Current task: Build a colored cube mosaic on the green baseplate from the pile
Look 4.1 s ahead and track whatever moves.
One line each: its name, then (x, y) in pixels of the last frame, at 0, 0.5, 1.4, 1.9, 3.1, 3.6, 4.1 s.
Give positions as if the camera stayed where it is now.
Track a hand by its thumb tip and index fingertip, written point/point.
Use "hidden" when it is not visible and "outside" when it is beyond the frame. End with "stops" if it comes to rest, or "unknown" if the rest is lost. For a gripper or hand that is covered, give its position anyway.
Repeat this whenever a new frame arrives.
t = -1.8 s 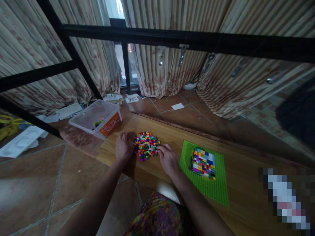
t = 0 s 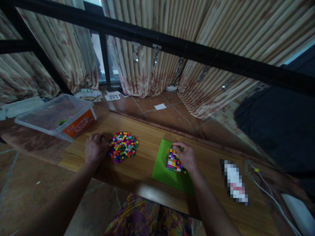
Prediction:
small dark cube: hidden hidden hidden hidden (132, 157) (134, 161) (146, 163)
right hand: (174, 146)/(172, 145) (174, 146)/(171, 146) (174, 147)/(170, 146) (173, 146)/(169, 148) (133, 158)/(130, 159) (135, 163)/(133, 165) (149, 165)/(144, 166)

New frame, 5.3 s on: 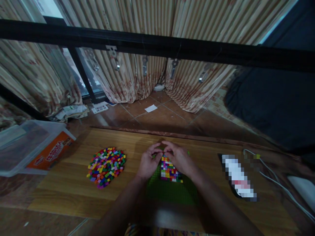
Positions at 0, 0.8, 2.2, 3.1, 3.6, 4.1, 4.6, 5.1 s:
small orange cube: hidden hidden (121, 179) (159, 179) (170, 154) hidden hidden hidden
left hand: (163, 153)/(161, 144) (161, 153)/(162, 143) (115, 197)/(118, 190) (162, 182)/(164, 180) (152, 163)/(154, 161) (158, 159)/(163, 153) stops
right hand: (167, 153)/(159, 144) (167, 155)/(164, 145) (124, 176)/(123, 177) (162, 183)/(158, 181) (173, 154)/(168, 154) (169, 154)/(161, 143) (168, 155)/(162, 145) (167, 154)/(161, 146)

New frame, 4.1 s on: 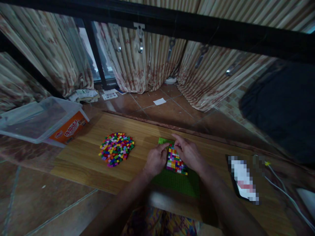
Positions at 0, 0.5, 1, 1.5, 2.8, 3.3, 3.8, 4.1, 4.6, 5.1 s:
left hand: (165, 149)/(170, 145) (166, 151)/(171, 145) (166, 151)/(171, 145) (170, 153)/(168, 148) (170, 153)/(171, 145) (170, 154)/(171, 146) (158, 162)/(160, 154) (115, 175)/(119, 167) (118, 170)/(122, 163) (119, 166)/(123, 160)
right hand: (177, 146)/(170, 135) (175, 147)/(170, 137) (174, 146)/(170, 138) (174, 159)/(171, 156) (177, 146)/(175, 149) (176, 146)/(174, 149) (176, 148)/(173, 147) (132, 161)/(127, 161) (137, 161)/(134, 162) (127, 154)/(124, 151)

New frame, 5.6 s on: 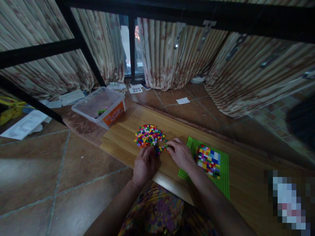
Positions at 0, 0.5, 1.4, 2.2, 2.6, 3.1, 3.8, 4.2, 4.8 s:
small yellow cube: (167, 146) (165, 145) (212, 147) (210, 147) hidden hidden hidden hidden hidden
small light blue cube: hidden hidden hidden hidden hidden hidden hidden (160, 143) (195, 158)
left hand: (152, 155)/(155, 148) (153, 154)/(156, 148) (155, 153)/(155, 147) (155, 153)/(156, 148) (154, 154)/(156, 148) (154, 155)/(157, 151) stops
right hand: (168, 148)/(165, 146) (165, 146)/(162, 146) (214, 148)/(208, 147) (211, 149)/(208, 148) (211, 144)/(206, 143) (156, 143)/(153, 144) (158, 141)/(153, 142) (160, 144)/(158, 145) (199, 158)/(193, 155)

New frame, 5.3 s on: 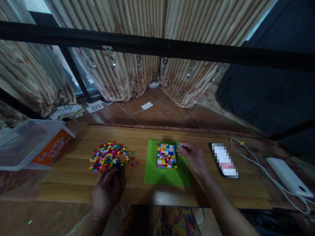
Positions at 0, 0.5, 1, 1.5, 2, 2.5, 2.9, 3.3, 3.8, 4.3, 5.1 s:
small light blue cube: (178, 147) (169, 145) (169, 145) hidden hidden hidden hidden hidden hidden hidden hidden
small white cube: hidden hidden hidden hidden hidden hidden hidden hidden (122, 161) (182, 148) (171, 143)
left hand: (116, 176)/(117, 171) (117, 175)/(117, 171) (117, 175)/(117, 171) (116, 176)/(119, 171) (108, 183)/(113, 183) (108, 183)/(113, 185) (109, 182)/(114, 183) (112, 181)/(115, 179) (112, 180)/(115, 177) (114, 178)/(116, 175) (115, 178)/(116, 175)
right hand: (178, 147)/(177, 145) (170, 146)/(168, 145) (169, 146)/(167, 145) (158, 156)/(155, 154) (115, 168)/(111, 169) (113, 166)/(111, 167) (111, 166)/(111, 163) (110, 161)/(112, 161) (123, 160)/(120, 159) (183, 151)/(180, 148) (174, 145)/(169, 141)

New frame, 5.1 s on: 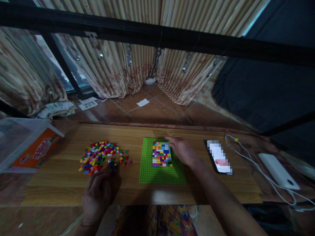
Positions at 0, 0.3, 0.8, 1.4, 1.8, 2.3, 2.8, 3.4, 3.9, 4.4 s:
small magenta cube: (130, 163) (130, 163) (130, 163) (130, 163) (130, 163) (129, 164) (145, 172) (154, 144) hidden hidden
left hand: (107, 179)/(109, 176) (107, 179)/(109, 176) (107, 179)/(109, 176) (106, 179)/(110, 176) (105, 181)/(110, 177) (106, 182)/(110, 178) (113, 184)/(116, 176) (149, 155)/(154, 145) stops
right hand: (170, 144)/(164, 139) (170, 143)/(163, 138) (171, 143)/(160, 140) (153, 175)/(151, 156) (147, 176)/(144, 162) (130, 165)/(128, 168) (147, 174)/(141, 174) (156, 145)/(154, 144) (155, 145)/(152, 147) (155, 146)/(151, 148)

